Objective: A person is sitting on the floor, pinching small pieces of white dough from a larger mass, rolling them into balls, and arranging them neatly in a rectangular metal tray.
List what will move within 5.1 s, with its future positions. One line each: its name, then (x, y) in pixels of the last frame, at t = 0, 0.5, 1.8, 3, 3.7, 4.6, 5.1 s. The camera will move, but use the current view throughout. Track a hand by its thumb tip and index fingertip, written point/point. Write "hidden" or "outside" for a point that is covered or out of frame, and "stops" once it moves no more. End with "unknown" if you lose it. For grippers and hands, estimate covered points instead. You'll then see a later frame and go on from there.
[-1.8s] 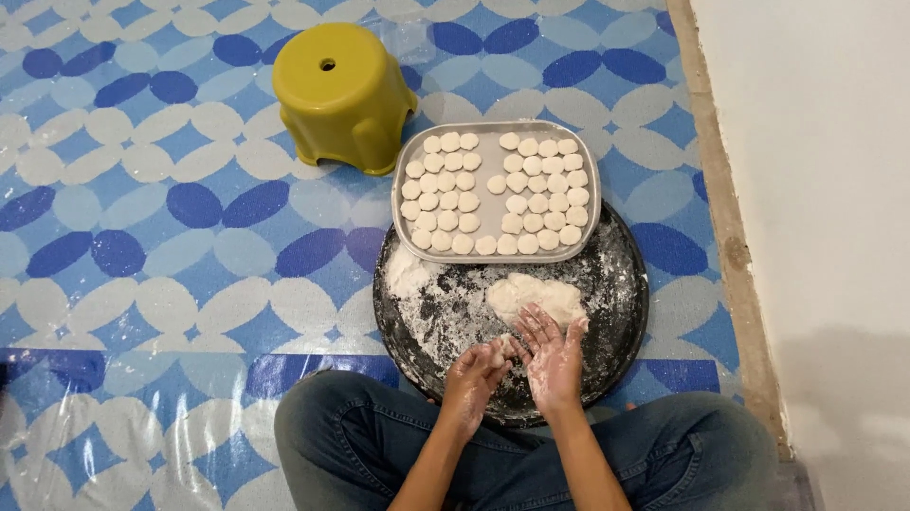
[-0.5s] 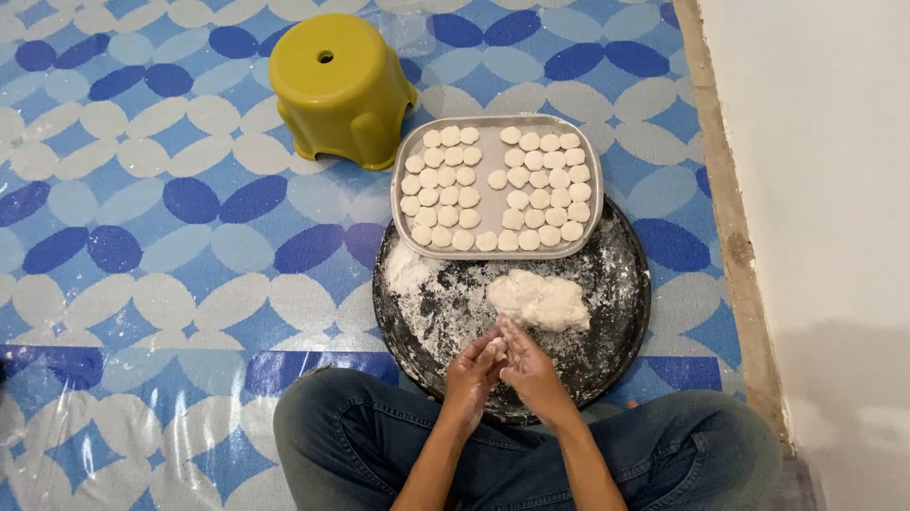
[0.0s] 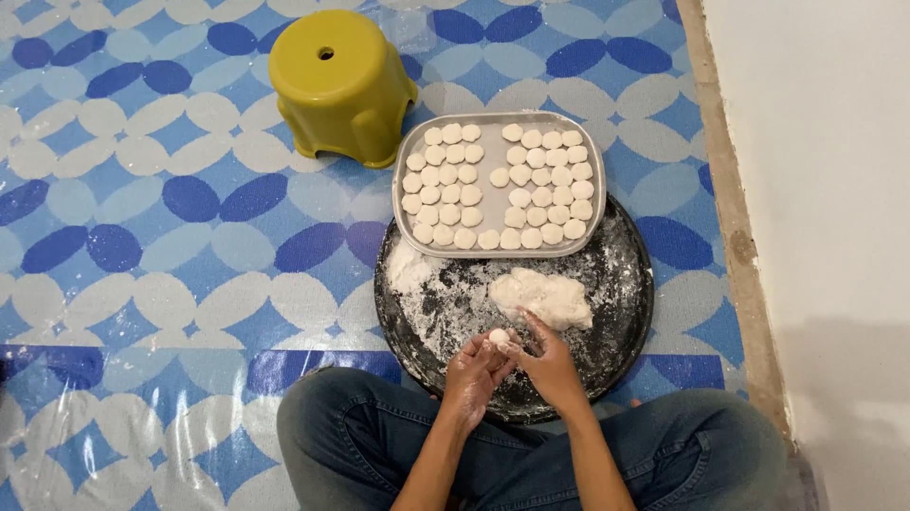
small dough ball: (499, 338) (480, 337) hidden (474, 326) (507, 328) (526, 329) (509, 323)
small dough piece: hidden hidden hidden hidden (581, 310) (565, 325) (565, 325)
large white dough mass: (540, 297) (540, 297) (540, 297) (551, 279) stops
left hand: (491, 346)/(498, 330) (465, 339)/(472, 325) (475, 307)/(461, 286) (476, 321)/(475, 308) (497, 333)/(507, 318) (464, 310)/(470, 301) (461, 296)/(465, 298)
right hand: (507, 350)/(520, 311) (546, 329)/(536, 305) (507, 323)/(523, 303) (559, 326)/(525, 290) (568, 337)/(567, 316) (505, 354)/(536, 326) (492, 353)/(515, 324)

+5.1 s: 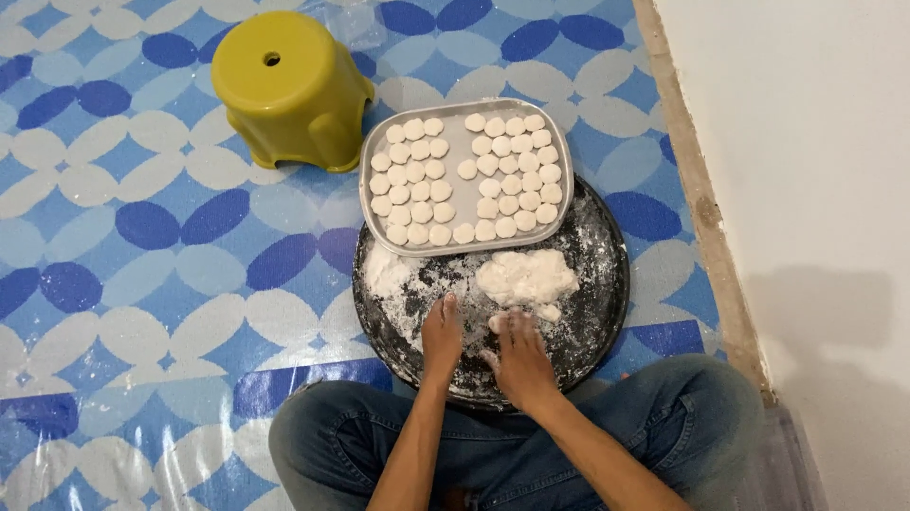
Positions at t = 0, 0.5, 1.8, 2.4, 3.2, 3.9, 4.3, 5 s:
small dough ball: (496, 322) (492, 316) (492, 316) (495, 320) (499, 325) hidden hidden (479, 330)
left hand: (446, 300)/(450, 301) (466, 314)/(466, 295) (509, 348)/(517, 323) (433, 297)/(432, 286) (427, 297)/(437, 290) (435, 302)/(444, 297) (442, 304)/(452, 298) (483, 337)/(475, 318)
right hand: (483, 353)/(503, 321) (479, 358)/(497, 323) (489, 384)/(492, 353) (450, 343)/(455, 307) (476, 350)/(502, 319) (482, 351)/(523, 326) (470, 366)/(490, 330) (500, 337)/(514, 313)

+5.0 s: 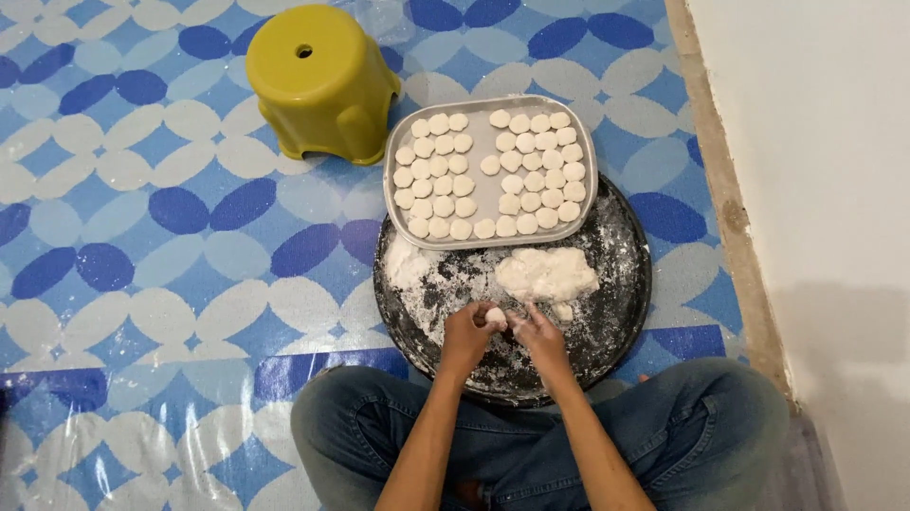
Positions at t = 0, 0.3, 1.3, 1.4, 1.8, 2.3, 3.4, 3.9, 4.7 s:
small dough ball: (495, 318) (510, 330) (507, 323) (508, 320) (501, 313) (496, 325) hidden hidden (491, 310)
left hand: (499, 325)/(491, 306) (516, 345)/(510, 312) (505, 337)/(488, 299) (507, 335)/(489, 297) (504, 326)/(495, 307) (488, 365)/(497, 317) (469, 322)/(468, 304) (506, 344)/(510, 303) (481, 301)/(474, 285)
right hand: (516, 325)/(530, 303) (512, 315)/(524, 301) (515, 322)/(517, 309) (516, 323)/(520, 309) (527, 315)/(524, 307) (536, 316)/(539, 304) (517, 322)/(513, 312) (527, 330)/(517, 309) (556, 317)/(555, 305)

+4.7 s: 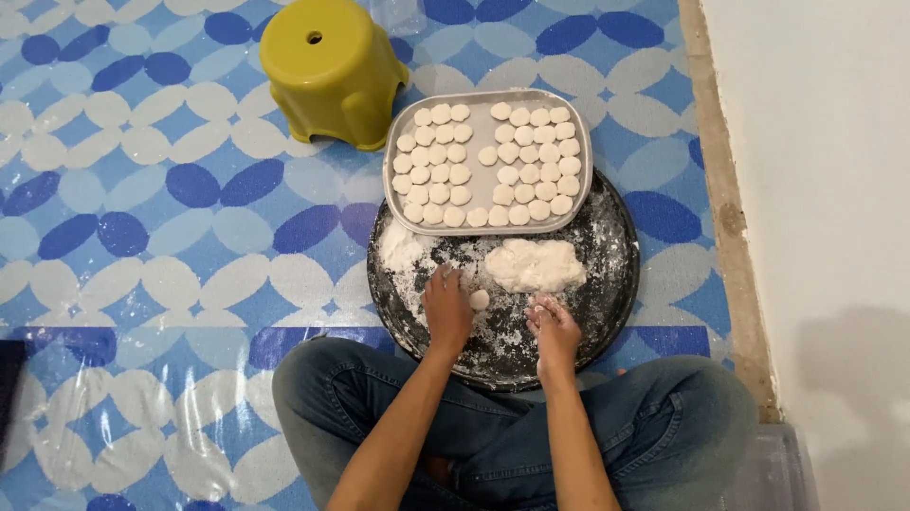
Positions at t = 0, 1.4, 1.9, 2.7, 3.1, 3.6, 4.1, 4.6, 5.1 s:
small dough ball: (479, 299) (497, 300) (491, 302) (475, 325) (474, 320) (465, 304) (462, 321) (459, 336) (456, 353)
left hand: (470, 291)/(464, 275) (495, 300)/(494, 289) (481, 289)/(488, 288) (485, 294)/(498, 271) (467, 294)/(505, 275) (488, 290)/(478, 263) (427, 262)/(486, 267) (463, 287)/(486, 274) (418, 278)/(485, 275)
right hand: (540, 309)/(541, 299) (507, 298)/(512, 293) (480, 309)/(504, 282) (478, 323)/(479, 283) (454, 300)/(470, 245) (462, 267)/(493, 210) (441, 304)/(443, 244) (456, 279)/(480, 226) (442, 323)/(456, 267)

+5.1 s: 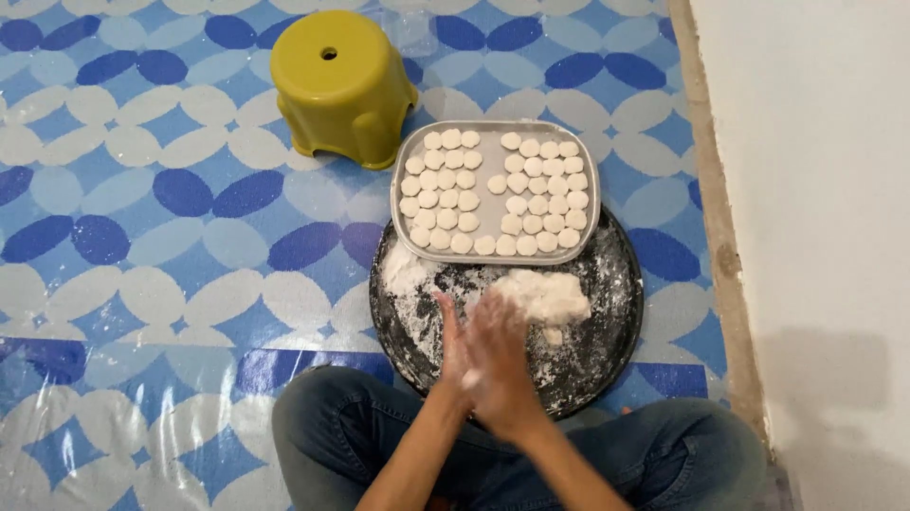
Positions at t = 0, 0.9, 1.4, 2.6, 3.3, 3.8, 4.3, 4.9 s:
small dough ball: (471, 379) (502, 334) (470, 315) (485, 323) hidden hidden (449, 428) (457, 431)
left hand: (435, 300)/(498, 297) (496, 321)/(505, 322) (465, 301)/(470, 299) (484, 311)/(493, 306) (470, 312)/(518, 296) (428, 315)/(500, 292) (433, 318)/(508, 303) (471, 317)/(503, 287)
right hand: (463, 349)/(479, 293) (602, 286)/(577, 270) (529, 303)/(526, 293) (490, 326)/(496, 286) (526, 310)/(547, 249) (468, 338)/(495, 275) (472, 400)/(468, 318) (496, 343)/(524, 287)

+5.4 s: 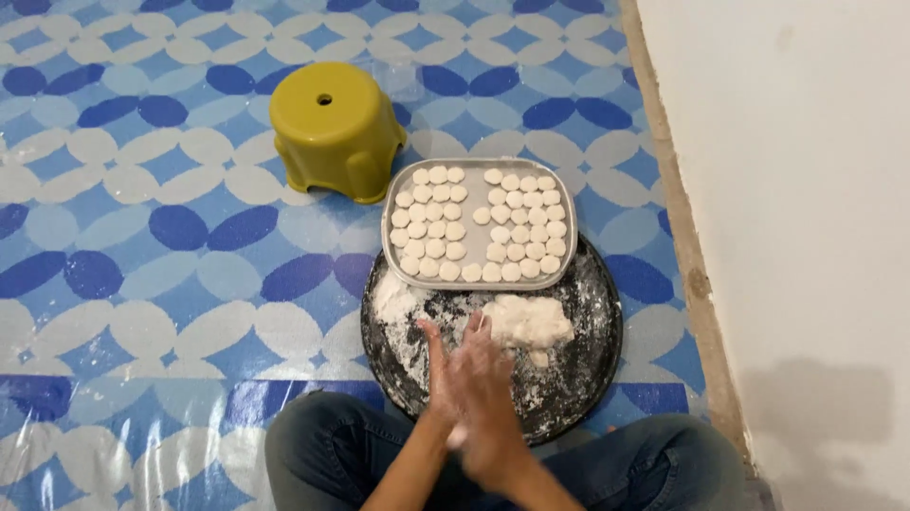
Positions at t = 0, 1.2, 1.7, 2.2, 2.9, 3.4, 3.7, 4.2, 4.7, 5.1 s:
small dough ball: (456, 436) hidden hidden (502, 348) (502, 347) (503, 347) (502, 349) (503, 348) (500, 347) hidden
left hand: (423, 326)/(483, 307) (467, 325)/(455, 336) (467, 341)/(458, 333) (469, 341)/(471, 338) (484, 348)/(481, 344) (484, 346)/(477, 344) (480, 348)/(478, 344) (484, 355)/(477, 345) (470, 343)/(473, 343) (447, 330)/(466, 346)
right hand: (448, 400)/(458, 333) (617, 312)/(576, 301) (547, 329)/(531, 327) (516, 356)/(524, 347) (500, 363)/(509, 347) (496, 368)/(507, 350) (496, 375)/(506, 348) (499, 373)/(509, 348) (492, 384)/(500, 350) (484, 383)/(480, 353)

